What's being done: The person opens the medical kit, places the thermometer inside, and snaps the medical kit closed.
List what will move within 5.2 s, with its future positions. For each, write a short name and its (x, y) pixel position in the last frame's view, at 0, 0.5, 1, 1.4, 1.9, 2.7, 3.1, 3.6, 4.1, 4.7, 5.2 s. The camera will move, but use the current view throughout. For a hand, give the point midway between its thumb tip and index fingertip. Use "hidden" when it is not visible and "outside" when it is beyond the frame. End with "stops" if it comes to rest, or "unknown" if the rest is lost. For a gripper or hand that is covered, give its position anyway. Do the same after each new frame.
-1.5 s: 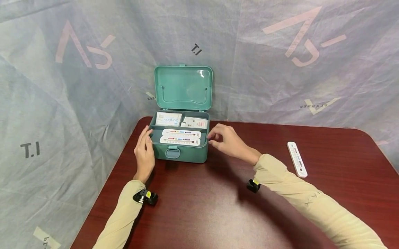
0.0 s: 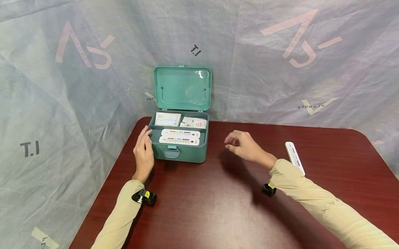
right hand: (226, 145) (232, 146) (239, 146) (244, 147) (251, 147) (268, 150) (277, 154) (285, 156) (294, 161) (299, 168) (301, 168)

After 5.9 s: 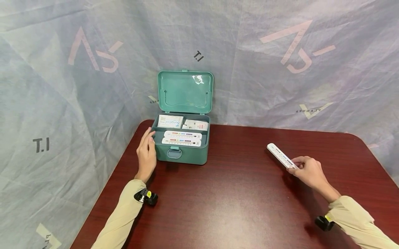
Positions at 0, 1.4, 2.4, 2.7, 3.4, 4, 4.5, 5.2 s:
white thermometer case: (282, 158) (264, 154) (254, 152) (249, 151) (241, 147) (234, 143) (224, 141) (215, 128)
right hand: (291, 166) (274, 166) (265, 162) (262, 161) (255, 158) (247, 155) (239, 154) (230, 147)

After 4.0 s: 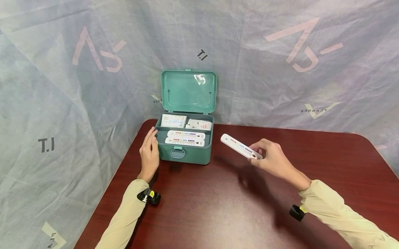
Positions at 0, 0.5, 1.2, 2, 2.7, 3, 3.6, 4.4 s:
white thermometer case: (241, 147) (232, 147) (223, 141) (213, 139) (208, 138) (204, 136) (193, 133) (186, 136)
right hand: (251, 155) (243, 154) (234, 147) (223, 144) (218, 142) (214, 141) (204, 136) (196, 139)

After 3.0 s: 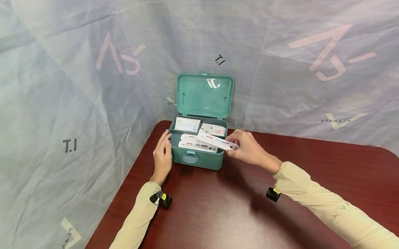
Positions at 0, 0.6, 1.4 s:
white thermometer case: (218, 142) (207, 138) (199, 141)
right hand: (228, 147) (218, 142) (210, 144)

